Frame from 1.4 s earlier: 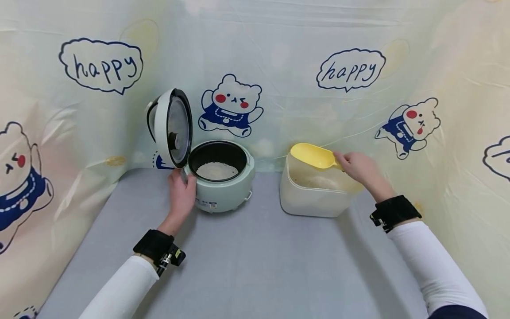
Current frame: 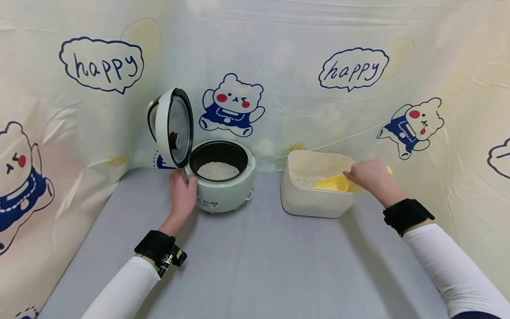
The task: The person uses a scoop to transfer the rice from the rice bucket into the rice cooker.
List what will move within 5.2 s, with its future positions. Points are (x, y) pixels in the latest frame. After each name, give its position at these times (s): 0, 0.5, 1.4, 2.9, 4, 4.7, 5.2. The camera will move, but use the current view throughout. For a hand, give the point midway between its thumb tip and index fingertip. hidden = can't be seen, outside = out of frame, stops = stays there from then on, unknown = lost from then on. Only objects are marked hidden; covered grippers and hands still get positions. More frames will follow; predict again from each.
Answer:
yellow plastic scoop: (341, 183) (335, 184) (328, 186) (330, 164) (294, 156) (267, 149) (258, 145)
right hand: (344, 179) (336, 182) (328, 187) (338, 171) (300, 161) (274, 151) (264, 148)

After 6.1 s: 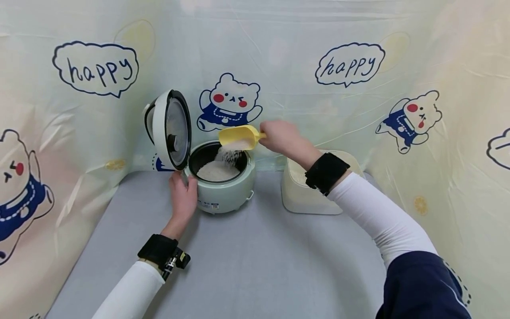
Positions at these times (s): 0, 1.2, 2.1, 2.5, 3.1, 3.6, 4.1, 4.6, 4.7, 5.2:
yellow plastic scoop: (249, 137) (255, 140) (308, 153) (331, 161) (344, 173) (342, 173) (342, 178) (335, 179) (334, 178) (326, 179)
right hand: (255, 140) (263, 146) (315, 160) (340, 169) (350, 173) (346, 174) (344, 178) (337, 180) (336, 180) (327, 181)

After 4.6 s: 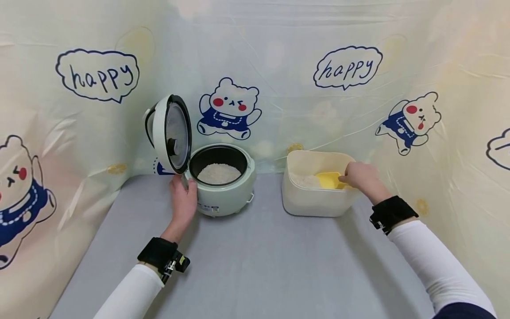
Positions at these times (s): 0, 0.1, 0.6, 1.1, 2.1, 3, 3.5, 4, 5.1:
yellow plastic scoop: (335, 181) (334, 180) (326, 181) (321, 181) (318, 179) (327, 168) (327, 161) (305, 155) (261, 150)
right hand: (336, 182) (335, 182) (327, 183) (322, 182) (321, 180) (333, 172) (333, 168) (310, 160) (266, 151)

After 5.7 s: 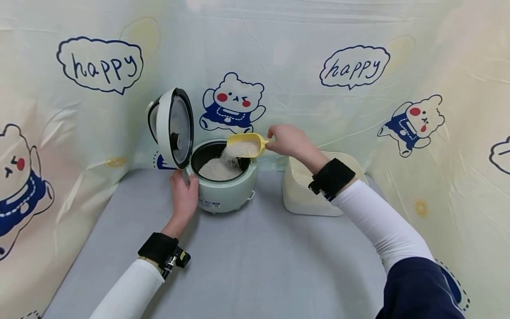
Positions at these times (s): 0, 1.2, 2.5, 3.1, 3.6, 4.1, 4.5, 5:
yellow plastic scoop: (255, 145) (247, 143) (310, 151) (343, 165) (348, 177) (340, 176) (341, 179) (337, 181)
right hand: (260, 143) (253, 143) (316, 160) (350, 171) (353, 177) (346, 178) (346, 179) (337, 183)

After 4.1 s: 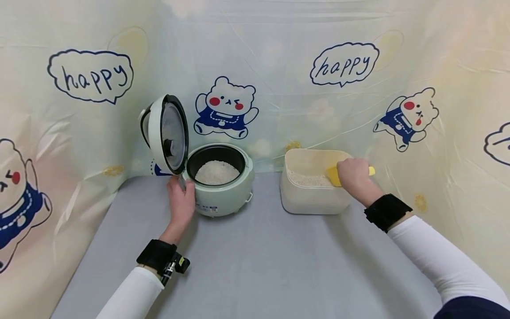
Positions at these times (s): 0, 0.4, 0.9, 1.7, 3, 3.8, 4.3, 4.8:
yellow plastic scoop: (335, 175) (337, 177) (333, 179) (319, 179) (320, 173) (326, 167) (317, 161) (294, 158)
right hand: (342, 176) (342, 177) (333, 181) (320, 181) (325, 174) (332, 171) (322, 165) (300, 162)

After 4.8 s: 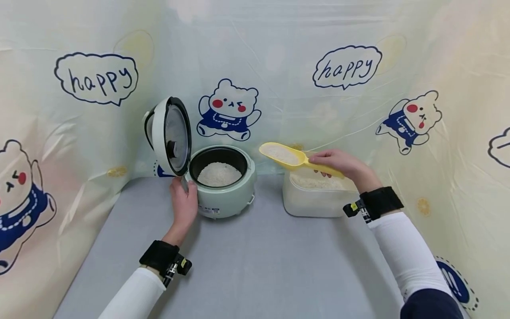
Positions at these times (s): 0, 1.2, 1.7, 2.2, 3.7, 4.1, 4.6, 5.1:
yellow plastic scoop: (296, 159) (258, 152) (256, 149) (242, 148) (268, 150) (295, 155) (330, 168) (347, 177)
right hand: (303, 164) (260, 148) (256, 145) (244, 145) (275, 154) (301, 157) (336, 170) (352, 174)

